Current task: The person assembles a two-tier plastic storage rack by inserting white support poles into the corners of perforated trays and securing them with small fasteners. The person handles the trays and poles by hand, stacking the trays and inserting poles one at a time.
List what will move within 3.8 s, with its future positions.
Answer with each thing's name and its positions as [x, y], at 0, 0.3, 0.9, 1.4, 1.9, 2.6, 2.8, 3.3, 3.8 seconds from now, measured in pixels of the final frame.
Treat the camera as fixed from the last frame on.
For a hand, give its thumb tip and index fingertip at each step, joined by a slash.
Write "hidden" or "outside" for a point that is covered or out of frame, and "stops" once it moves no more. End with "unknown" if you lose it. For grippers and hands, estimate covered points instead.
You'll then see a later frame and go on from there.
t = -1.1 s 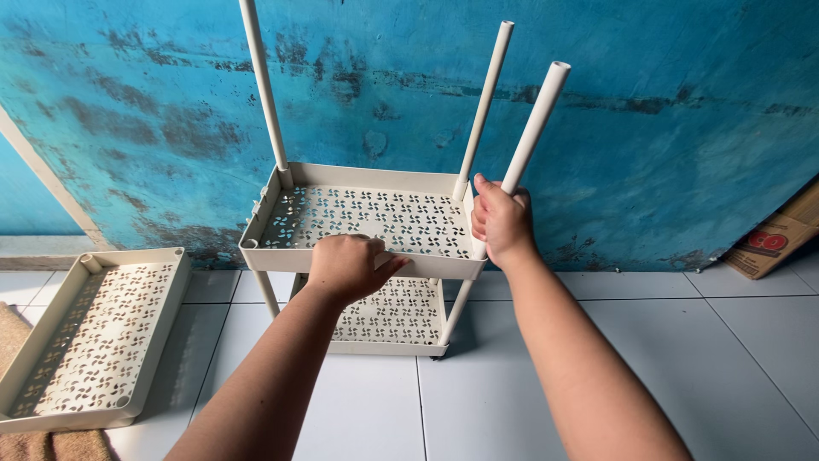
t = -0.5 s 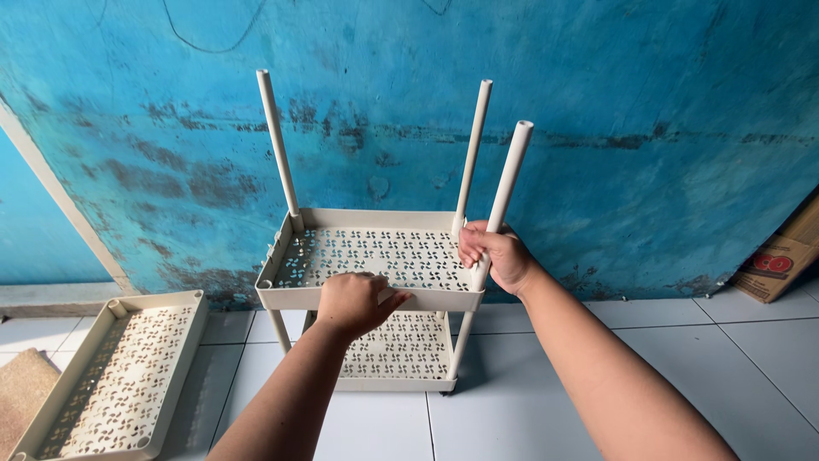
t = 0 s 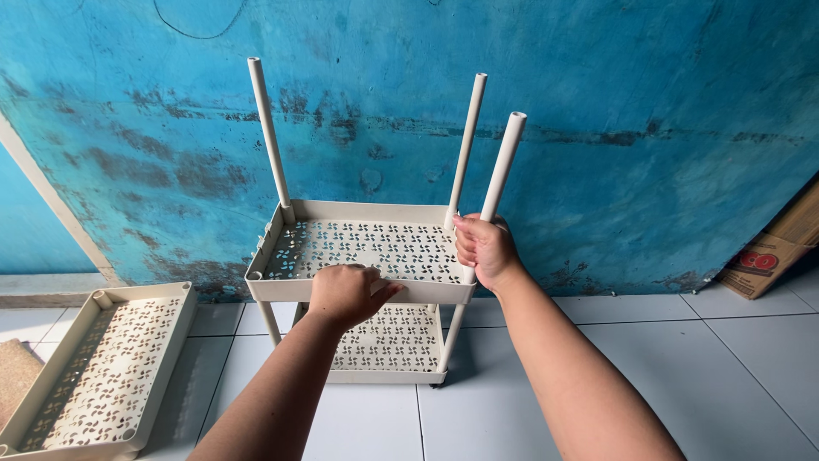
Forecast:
white support pole: [493, 195] [497, 196] [492, 189] [475, 181] [470, 203] [470, 203] [470, 203] hidden hidden
left hand: [402, 289]/[370, 294] [404, 290]/[372, 293] [404, 286]/[371, 292] [393, 272]/[367, 272] [373, 273]/[360, 236] [153, 427]/[133, 403] [138, 445]/[114, 422] [130, 459]/[123, 424] [133, 457]/[124, 425]
right hand: [459, 217]/[480, 239] [462, 214]/[480, 240] [462, 222]/[459, 239] [446, 250]/[447, 253] [441, 248]/[477, 230] [216, 371]/[201, 345] [171, 412]/[158, 389] [146, 418]/[170, 413] [160, 413]/[189, 396]

